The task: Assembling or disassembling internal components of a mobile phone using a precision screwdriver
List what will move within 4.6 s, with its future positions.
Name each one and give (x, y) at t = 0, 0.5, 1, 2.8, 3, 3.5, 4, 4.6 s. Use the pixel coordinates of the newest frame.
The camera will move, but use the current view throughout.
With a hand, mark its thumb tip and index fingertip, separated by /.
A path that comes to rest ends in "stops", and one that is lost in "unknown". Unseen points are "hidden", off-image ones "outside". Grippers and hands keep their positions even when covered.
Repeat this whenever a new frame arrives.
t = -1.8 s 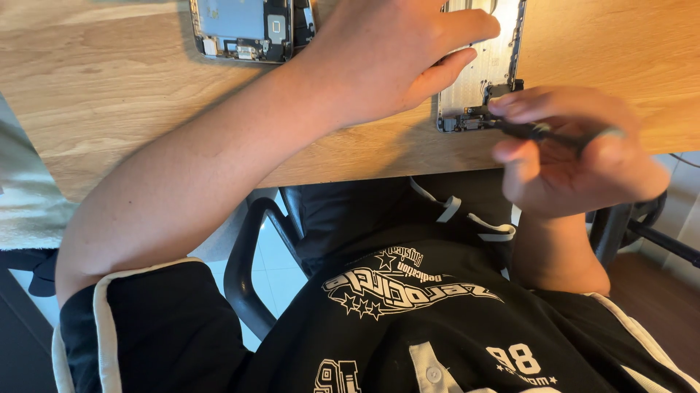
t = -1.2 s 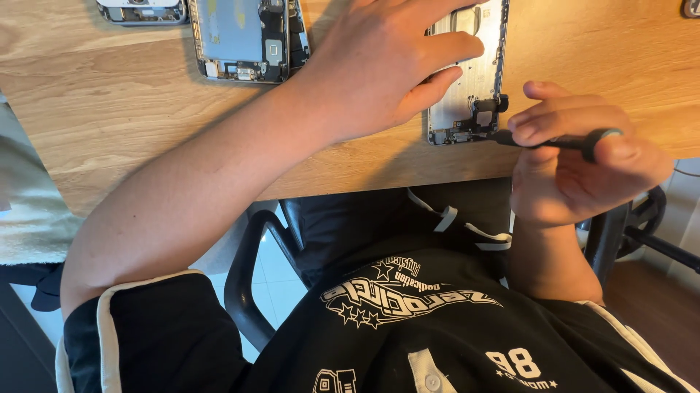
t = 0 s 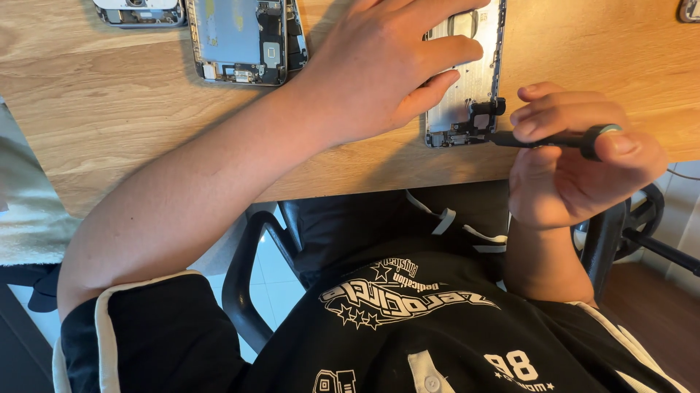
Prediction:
black precision screwdriver: (556, 139) (544, 128) (577, 124) (528, 146) (530, 145) (514, 149) (516, 153) (519, 154)
left hand: (452, 73)/(472, 57) (450, 71)/(469, 56) (456, 86)/(469, 75) (451, 65)/(457, 57) (452, 65)/(454, 59) (451, 66)/(455, 57) (446, 66)/(447, 63) (446, 64)/(454, 56)
right hand: (546, 147)/(609, 144) (510, 131)/(603, 128) (540, 121)/(644, 120) (506, 140)/(578, 140) (507, 143)/(579, 142) (485, 139)/(554, 156) (490, 159)/(562, 160) (502, 161)/(568, 156)

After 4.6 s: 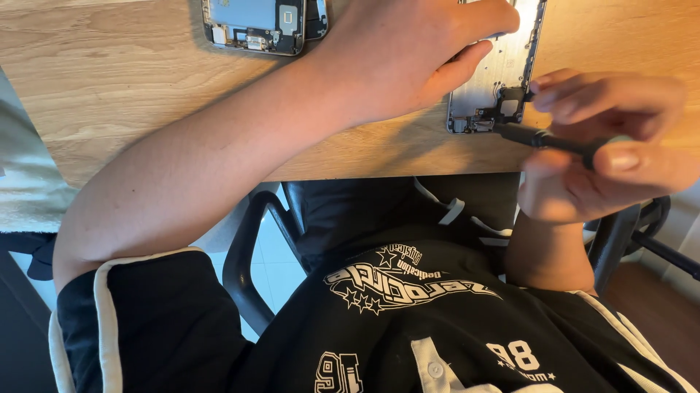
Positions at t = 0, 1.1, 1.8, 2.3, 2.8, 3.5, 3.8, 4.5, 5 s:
black precision screwdriver: (560, 143) (621, 109) (612, 149) (595, 145) (582, 145) (594, 133) (593, 135) (588, 141) (612, 111)
left hand: (479, 40)/(490, 31) (485, 91)/(515, 74) (494, 64)/(516, 40) (484, 66)/(498, 46) (483, 69)/(495, 46) (482, 68)/(496, 47) (483, 68)/(497, 45) (483, 69)/(497, 47) (485, 76)/(502, 54)
right hand: (536, 151)/(622, 148) (597, 112)/(629, 112) (583, 131)/(657, 147) (563, 129)/(663, 154) (537, 126)/(655, 157) (555, 130)/(667, 131) (557, 128)/(656, 141) (567, 131)/(651, 154) (590, 108)/(680, 111)

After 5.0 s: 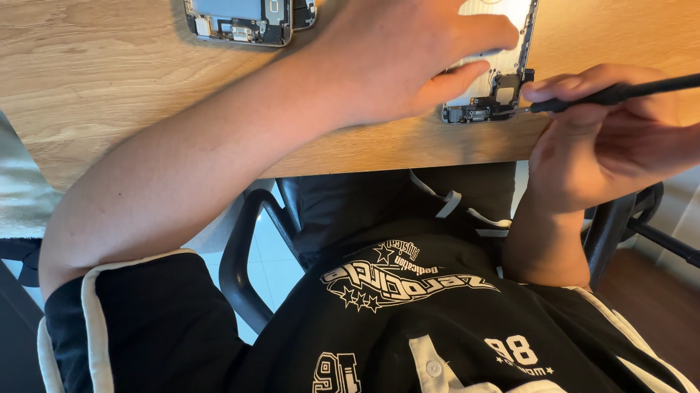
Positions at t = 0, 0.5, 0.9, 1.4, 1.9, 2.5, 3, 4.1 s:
black precision screwdriver: (612, 95) (630, 65) (600, 132) (564, 133) (560, 131) (549, 133) (556, 127) (541, 126)
left hand: (481, 62)/(498, 39) (505, 83)/(494, 75) (492, 50)/(504, 24) (476, 49)/(471, 42) (476, 51)/(471, 40) (475, 52)/(473, 41) (475, 51)/(477, 40) (473, 51)/(478, 39)
right hand: (589, 93)/(683, 92) (640, 64)/(659, 83) (553, 116)/(690, 141) (543, 137)/(560, 143) (521, 134)/(575, 125) (508, 126)/(616, 147) (543, 124)/(620, 130) (509, 132)/(593, 131)

